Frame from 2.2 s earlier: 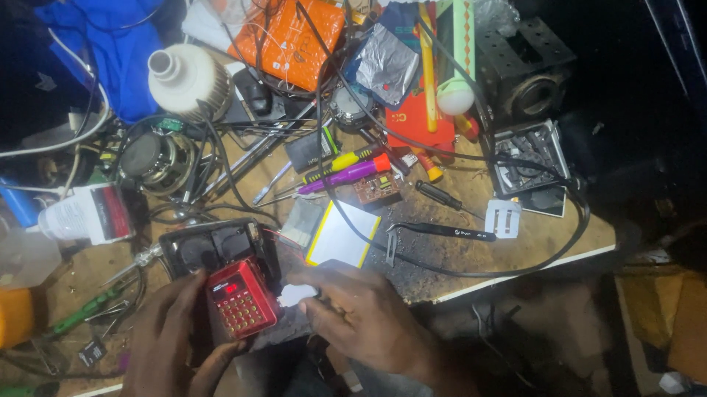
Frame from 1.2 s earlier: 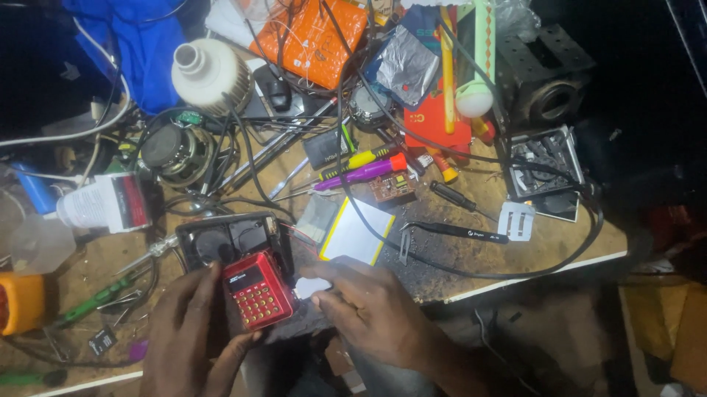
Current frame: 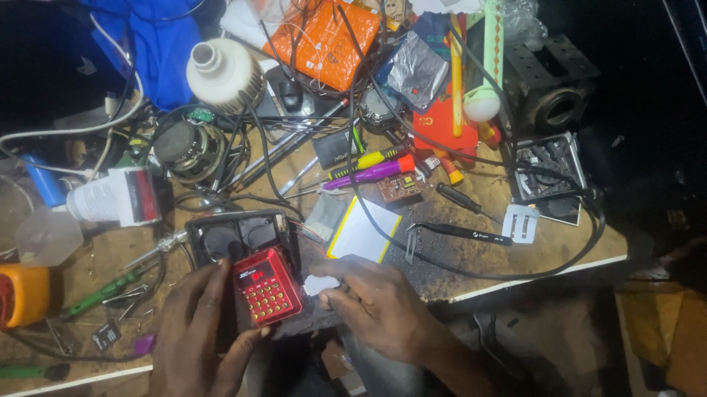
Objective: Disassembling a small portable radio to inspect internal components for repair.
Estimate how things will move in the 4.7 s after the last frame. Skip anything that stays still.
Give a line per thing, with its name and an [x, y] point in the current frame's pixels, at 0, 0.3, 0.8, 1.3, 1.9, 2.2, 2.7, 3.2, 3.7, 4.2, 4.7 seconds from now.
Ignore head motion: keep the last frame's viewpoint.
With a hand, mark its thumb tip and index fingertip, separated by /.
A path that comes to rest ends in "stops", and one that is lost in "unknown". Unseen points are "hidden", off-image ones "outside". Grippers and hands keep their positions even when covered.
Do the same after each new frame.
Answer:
red radio front half with keypad: [250, 296] [251, 293] [240, 299] [235, 305] [237, 302] [238, 302] [234, 307] [233, 309] [240, 303] [241, 299] [247, 297]
white USB stick: [319, 285] [321, 285] [343, 281] [332, 301] [322, 286] [320, 287] [334, 284] [326, 281] stops
left hand: [261, 329]/[224, 262] [261, 331]/[226, 261] [252, 339]/[213, 265] [252, 348]/[211, 268] [254, 339]/[212, 270] [257, 337]/[214, 270] [252, 342]/[216, 265] [250, 345]/[209, 265] [253, 340]/[210, 270] [256, 336]/[213, 268] [263, 331]/[219, 269]
right hand: [327, 292]/[314, 273] [330, 293]/[315, 274] [346, 286]/[339, 277] [345, 282]/[324, 290] [337, 277]/[319, 276] [336, 278]/[318, 278] [338, 277]/[323, 283] [319, 278]/[321, 273] [317, 277]/[322, 269] [316, 279]/[321, 274] [315, 278]/[318, 275]

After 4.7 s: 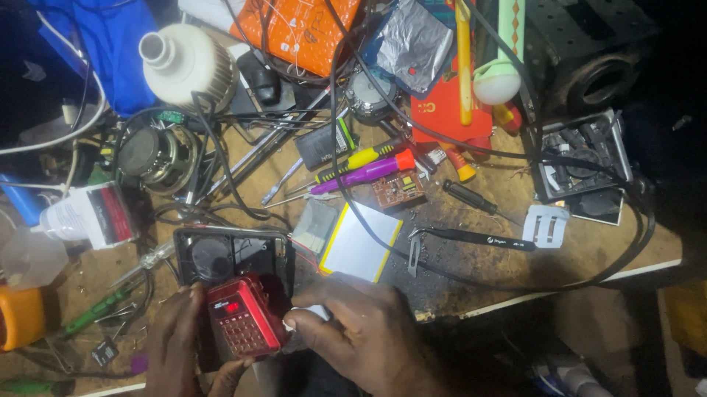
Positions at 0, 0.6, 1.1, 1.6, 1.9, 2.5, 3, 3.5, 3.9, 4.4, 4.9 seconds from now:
white USB stick: [308, 315] [308, 305] [305, 308] [303, 307] [298, 323] [291, 325] [333, 299] [341, 314] [327, 330] [315, 334] [312, 332]
left hand: [250, 357]/[196, 294] [250, 360]/[192, 296] [252, 360]/[191, 297] [258, 359]/[192, 297] [263, 357]/[193, 295] [264, 358]/[196, 296] [264, 351]/[199, 290] [255, 362]/[186, 284] [265, 353]/[194, 283] [264, 360]/[194, 288] [260, 361]/[181, 315]
right hand: [291, 314]/[297, 307] [290, 307]/[292, 300] [287, 312]/[286, 305] [288, 316]/[291, 308] [303, 334]/[283, 311] [286, 340]/[279, 313] [323, 309]/[321, 288] [333, 323]/[315, 306] [313, 344]/[304, 327] [294, 347]/[292, 329] [290, 349]/[285, 328]

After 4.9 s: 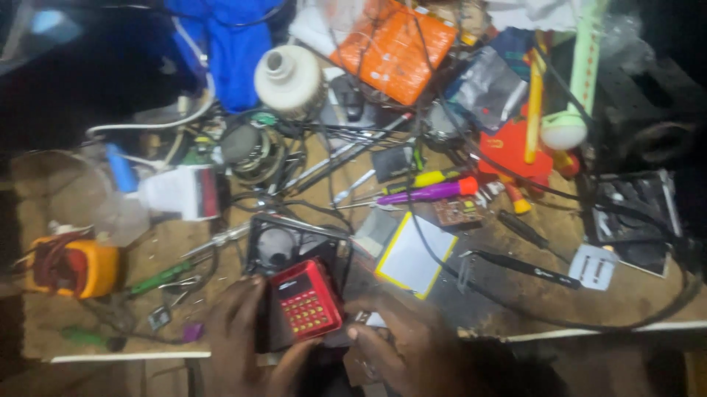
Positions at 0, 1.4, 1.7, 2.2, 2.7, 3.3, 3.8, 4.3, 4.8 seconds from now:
red radio front half with keypad: [291, 307] [258, 297] [260, 292] [256, 293] [253, 298] [247, 309] [258, 324] [259, 305] [257, 301]
white USB stick: [372, 319] [360, 315] [359, 317] [333, 318] [309, 320] [297, 331] [320, 342] [357, 338] [357, 337]
left hand: [314, 340]/[259, 284] [266, 329]/[236, 276] [263, 321]/[242, 273] [251, 319]/[243, 274] [207, 310]/[255, 288] [198, 336]/[256, 295] [266, 358]/[245, 311] [263, 343]/[245, 307] [258, 340]/[243, 308]
right hand: [353, 329]/[347, 311] [346, 316]/[342, 305] [342, 317]/[342, 311] [285, 324]/[291, 304] [268, 355]/[289, 317] [252, 354]/[274, 320] [287, 354]/[281, 324] [333, 347]/[335, 329] [330, 344]/[331, 327]

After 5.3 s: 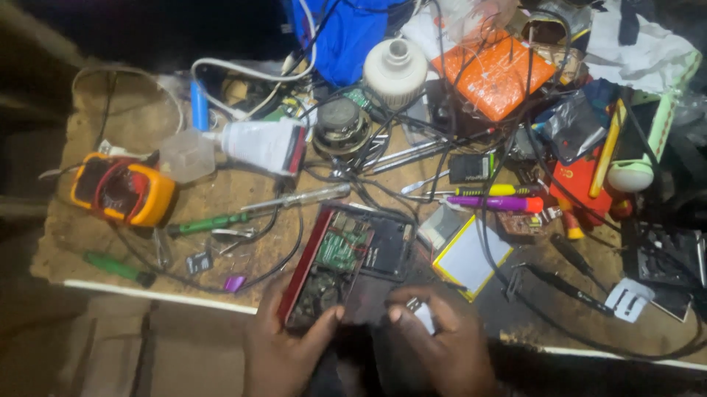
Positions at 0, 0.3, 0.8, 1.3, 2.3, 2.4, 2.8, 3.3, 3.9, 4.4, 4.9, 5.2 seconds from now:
red radio front half with keypad: [328, 268] [313, 270] [291, 285] [326, 314] [332, 289] [323, 291] [316, 276] [317, 286] [325, 291] stops
black radio back cover: [366, 243] [366, 243] [366, 243] [366, 243] [366, 243] [366, 243] [361, 245] [356, 266] [353, 257] [355, 256] [371, 290] [369, 296]
left hand: [337, 308]/[306, 270] [321, 312]/[302, 270] [299, 330]/[288, 282] [319, 339]/[307, 324] [328, 317]/[293, 299] [324, 314]/[283, 295] [315, 310]/[285, 274] [316, 318]/[289, 275] [321, 324]/[296, 277] [322, 322]/[292, 284] [308, 314]/[285, 281] [307, 312]/[290, 276]
right hand: [397, 309]/[395, 303] [398, 312]/[398, 304] [402, 306]/[401, 298] [401, 310]/[405, 295] [412, 305]/[411, 305] [412, 306]/[407, 307] [377, 308]/[384, 286] [362, 333]/[370, 330] [382, 328]/[380, 311] [354, 311]/[405, 238] [388, 341]/[401, 256] [383, 349]/[398, 253]

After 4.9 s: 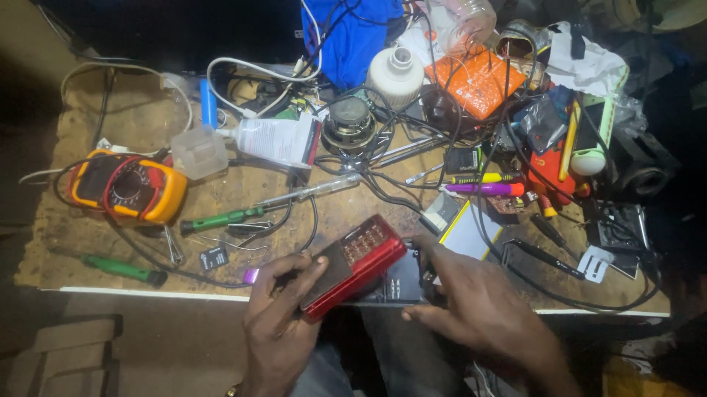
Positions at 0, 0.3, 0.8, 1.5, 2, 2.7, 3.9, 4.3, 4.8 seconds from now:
red radio front half with keypad: [349, 267] [353, 267] [358, 276] [367, 271] [337, 238] [346, 227] [318, 243] [327, 240] [326, 241]
white USB stick: hidden hidden [443, 267] [446, 275] [461, 223] [438, 212] [440, 228] [435, 227] [430, 235]
left hand: [332, 295]/[316, 261] [332, 292]/[318, 257] [316, 298]/[327, 267] [359, 279]/[344, 260] [326, 257]/[311, 233] [330, 247]/[319, 213] [312, 254]/[305, 229] [318, 252]/[309, 228] [319, 254]/[312, 228]
right hand: [408, 312]/[411, 236] [410, 314]/[410, 233] [438, 277]/[426, 265] [441, 286]/[439, 265] [471, 229]/[452, 221] [447, 213]/[432, 208] [454, 225]/[433, 222] [446, 224]/[429, 223] [436, 243]/[417, 235]

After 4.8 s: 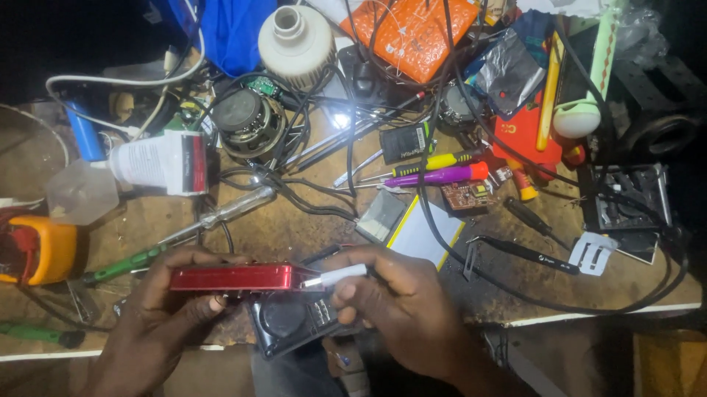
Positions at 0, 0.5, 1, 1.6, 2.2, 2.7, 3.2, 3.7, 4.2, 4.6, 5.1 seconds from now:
red radio front half with keypad: [235, 281] [238, 280] [244, 276] [249, 274] [230, 274] [229, 274] [235, 275] [235, 274] [242, 274] [231, 280] [248, 305]
black radio back cover: [306, 313] [306, 313] [306, 313] [306, 313] [306, 313] [306, 313] [306, 313] [306, 313] [306, 313] [306, 313] [308, 296]
white USB stick: [337, 276] [326, 278] [317, 278] [312, 275] [315, 246] [313, 245] [318, 249] [309, 250] [307, 254] [376, 243] [374, 311]
left hand: [222, 303]/[218, 268] [221, 303]/[217, 265] [224, 299]/[220, 264] [219, 299]/[220, 265] [192, 324]/[193, 240] [253, 272]/[248, 229] [255, 263]/[255, 236] [249, 259]/[250, 237] [250, 261]/[255, 236] [244, 273]/[250, 248] [260, 314]/[258, 282]
right hand: [340, 290]/[325, 274] [327, 284]/[316, 270] [313, 285]/[305, 271] [307, 285]/[302, 272] [314, 250]/[309, 247] [309, 250]/[308, 240] [308, 253]/[312, 243] [299, 259]/[304, 250] [296, 260]/[298, 255] [365, 249]/[358, 238] [336, 306]/[348, 283]

